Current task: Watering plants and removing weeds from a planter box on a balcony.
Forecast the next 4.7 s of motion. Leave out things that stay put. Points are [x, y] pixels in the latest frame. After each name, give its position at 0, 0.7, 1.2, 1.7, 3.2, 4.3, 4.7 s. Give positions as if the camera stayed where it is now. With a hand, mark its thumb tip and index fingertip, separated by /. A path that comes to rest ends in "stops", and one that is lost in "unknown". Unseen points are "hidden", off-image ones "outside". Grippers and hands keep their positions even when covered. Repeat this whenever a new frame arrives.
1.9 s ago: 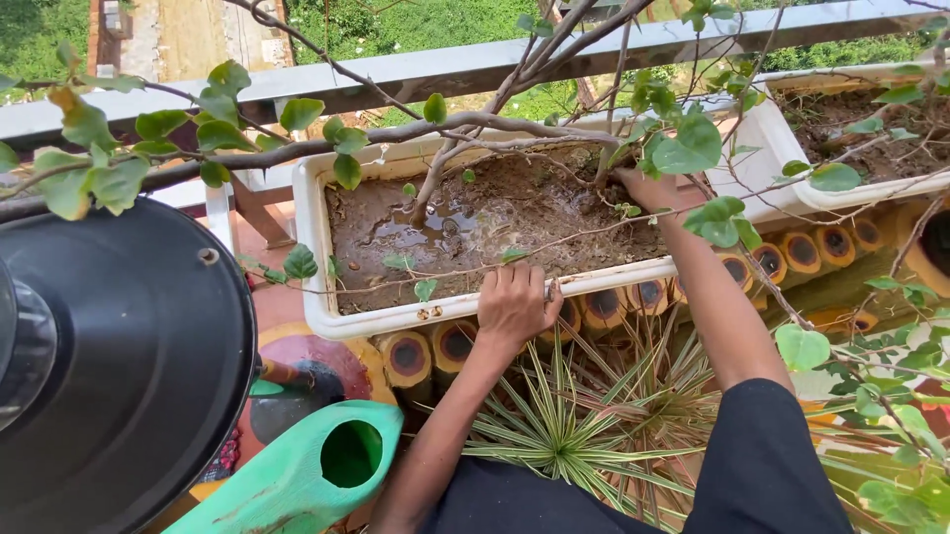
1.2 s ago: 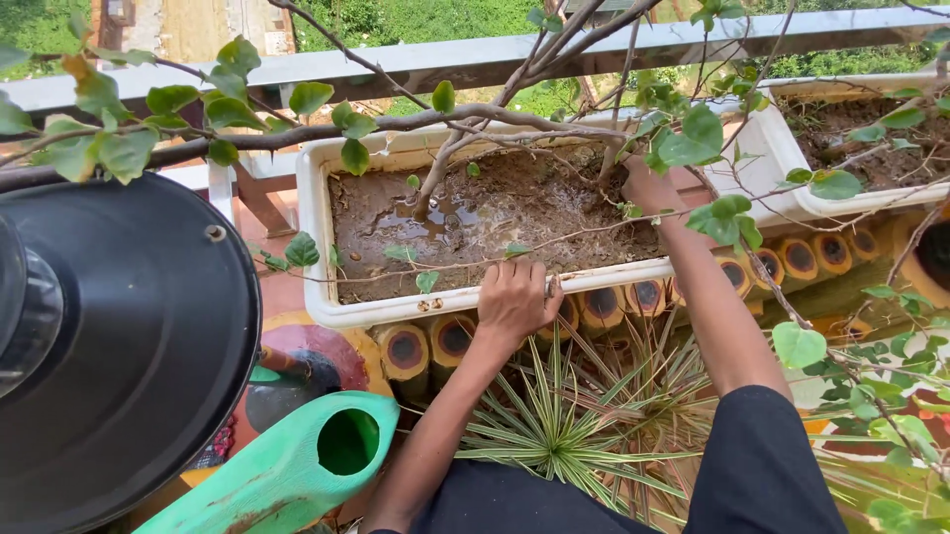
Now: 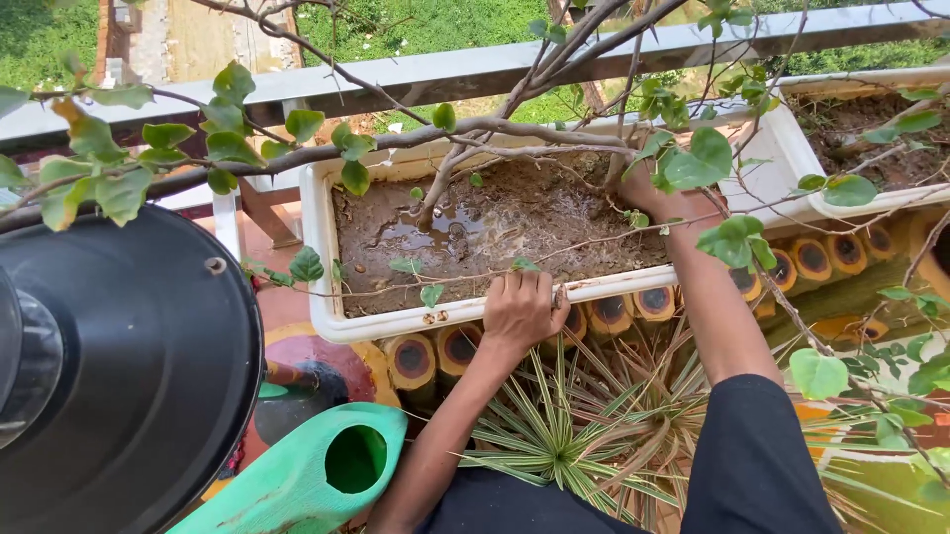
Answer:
left hand: [561, 293]/[532, 289] [565, 292]/[536, 279] [562, 294]/[546, 261] [555, 290]/[544, 248] [527, 292]/[522, 261] [527, 314]/[526, 281] [483, 314]/[475, 300]
right hand: [619, 180]/[643, 147] [647, 192]/[654, 168] [558, 224]/[545, 194] [548, 192]/[535, 167] [564, 251]/[582, 231] [538, 258]/[545, 227] [467, 213]/[457, 203]

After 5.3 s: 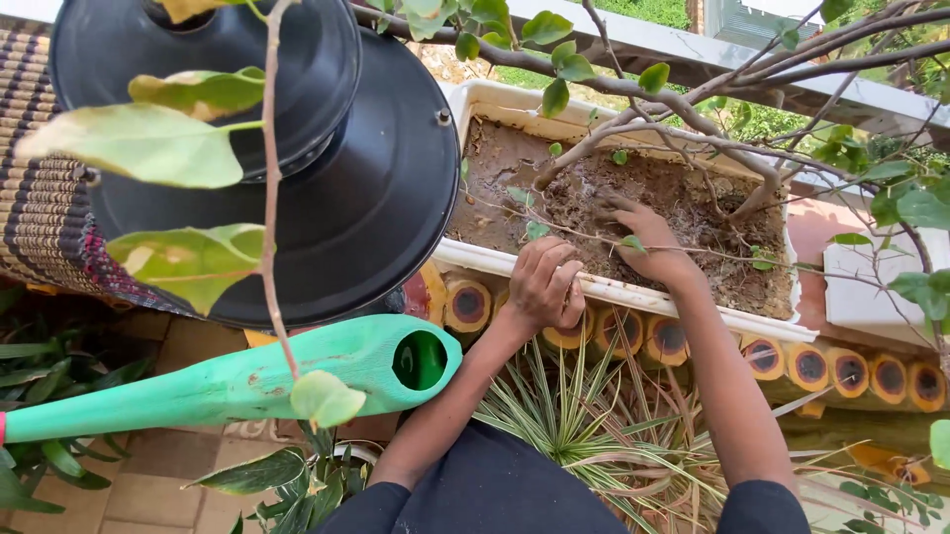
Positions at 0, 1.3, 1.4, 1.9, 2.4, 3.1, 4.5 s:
left hand: [578, 284]/[575, 261] [542, 224]/[544, 217] [545, 227]/[545, 220] [539, 229]/[541, 217] [542, 230]/[541, 223] [544, 236]/[538, 219] [550, 231]/[544, 215]
right hand: [606, 244]/[603, 223] [484, 129]/[488, 103] [485, 123]/[481, 107] [477, 139]/[480, 126] [510, 161]/[495, 154] [503, 134]/[497, 133] [471, 148]/[474, 138]

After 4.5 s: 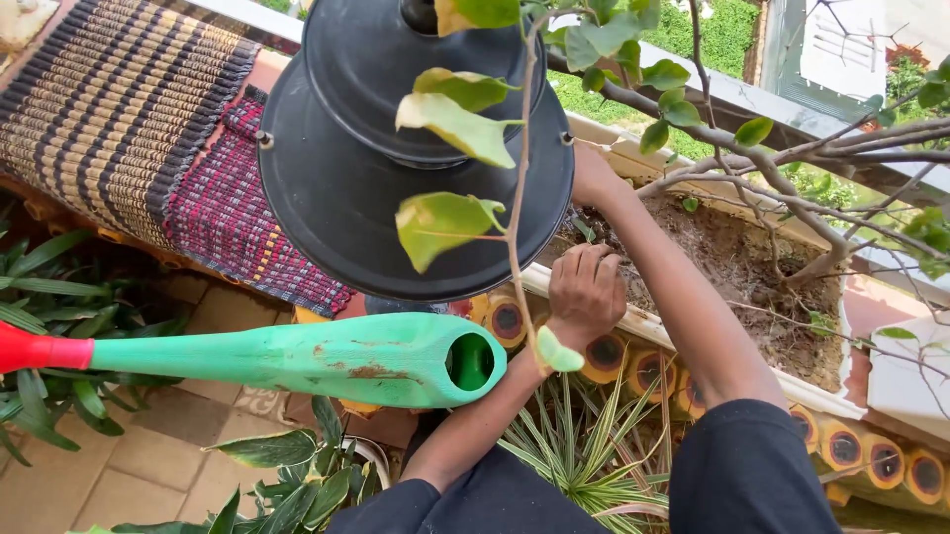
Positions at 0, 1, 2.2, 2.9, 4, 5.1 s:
left hand: [618, 271]/[615, 254] [624, 269]/[623, 253] [625, 284]/[626, 269] [622, 288]/[624, 277] [621, 295]/[621, 282] [621, 297]/[622, 284]
right hand: [544, 178]/[548, 168] [541, 162]/[540, 143] [591, 183]/[590, 180] [594, 206]/[588, 202] [707, 277]/[700, 272] [646, 257]/[637, 238]

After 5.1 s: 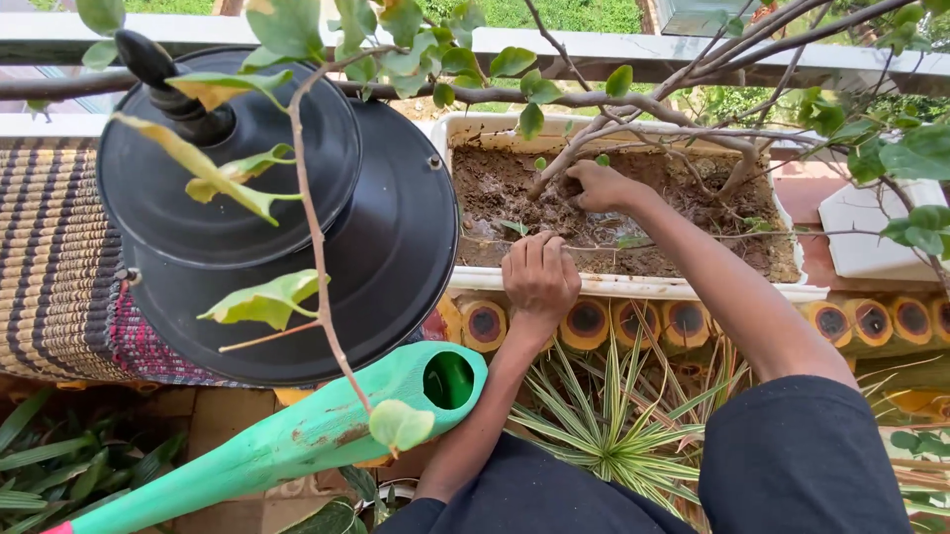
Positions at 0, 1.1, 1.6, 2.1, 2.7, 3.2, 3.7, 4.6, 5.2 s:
right hand: [581, 202]/[567, 187] [600, 258]/[595, 240] [602, 270]/[592, 241] [599, 276]/[588, 243] [583, 239]/[581, 219] [590, 271]/[564, 215] [603, 218]/[572, 219] [641, 233]/[622, 210] [626, 215]/[627, 212]

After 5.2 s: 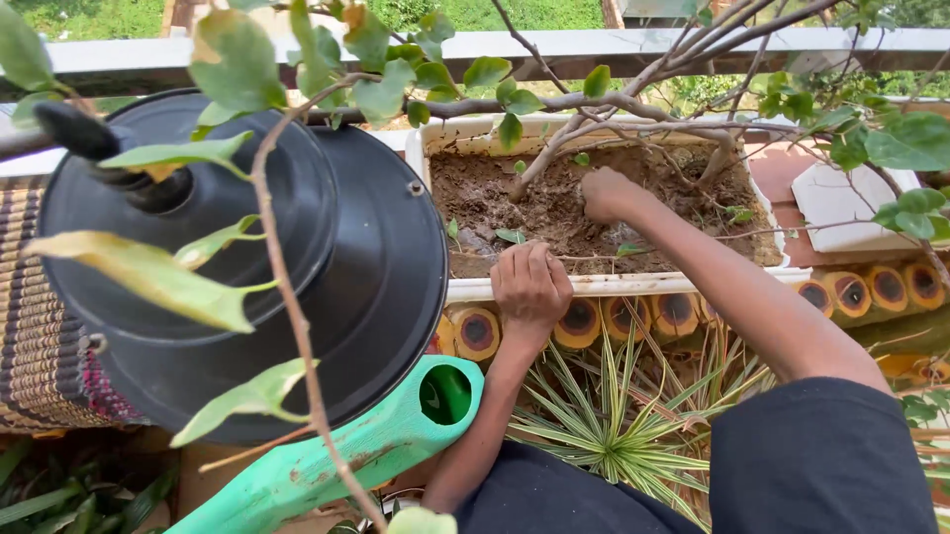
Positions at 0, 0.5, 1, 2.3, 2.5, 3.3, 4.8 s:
left hand: [548, 253]/[544, 242] [550, 248]/[542, 236] [550, 242]/[542, 229] [546, 239]/[540, 225] [544, 238]/[537, 226] [553, 244]/[546, 233] [572, 231]/[570, 225]
right hand: [604, 203]/[604, 199] [581, 196]/[578, 192] [531, 173]/[522, 181] [520, 223]/[517, 221] [536, 197]/[538, 195] [600, 189]/[625, 196] [596, 217]/[585, 199]

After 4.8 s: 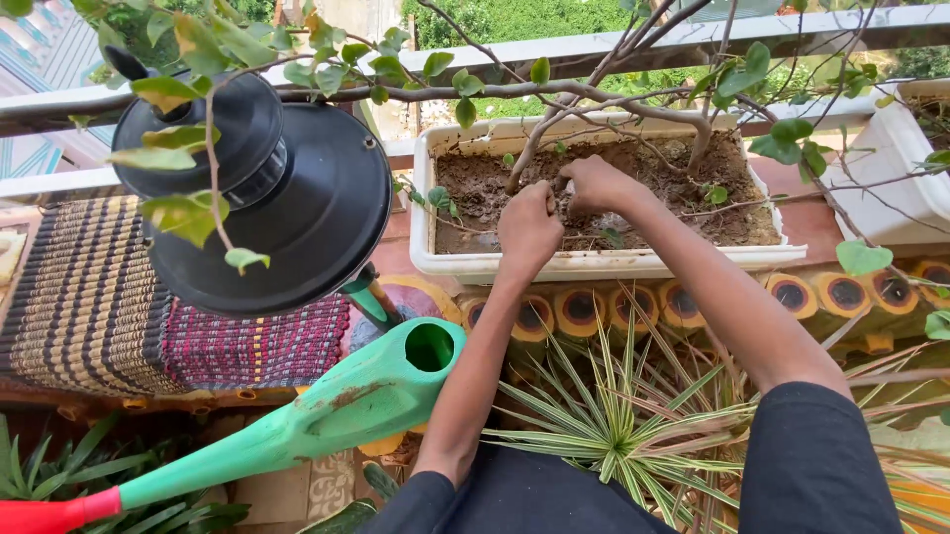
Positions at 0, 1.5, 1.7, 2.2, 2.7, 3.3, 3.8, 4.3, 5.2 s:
green watering can with red sprinkler head: [341, 403] [341, 403] [341, 403] [354, 425] [361, 409] [410, 450] [674, 533] [724, 463] [763, 459]
left hand: [547, 213]/[545, 207] [582, 207]/[577, 160] [577, 247]/[564, 199] [345, 482]/[330, 481] [228, 458]/[211, 451] [259, 499]/[224, 486] [557, 452]/[531, 413] [612, 328]/[595, 319] [631, 320]/[628, 320]
right hand: [579, 204]/[570, 189] [585, 198]/[586, 181] [577, 201]/[572, 185] [401, 399]/[390, 365] [343, 419]/[308, 395] [494, 507]/[426, 454] outside/[766, 517] [835, 505]/[790, 389] [860, 435]/[746, 339]

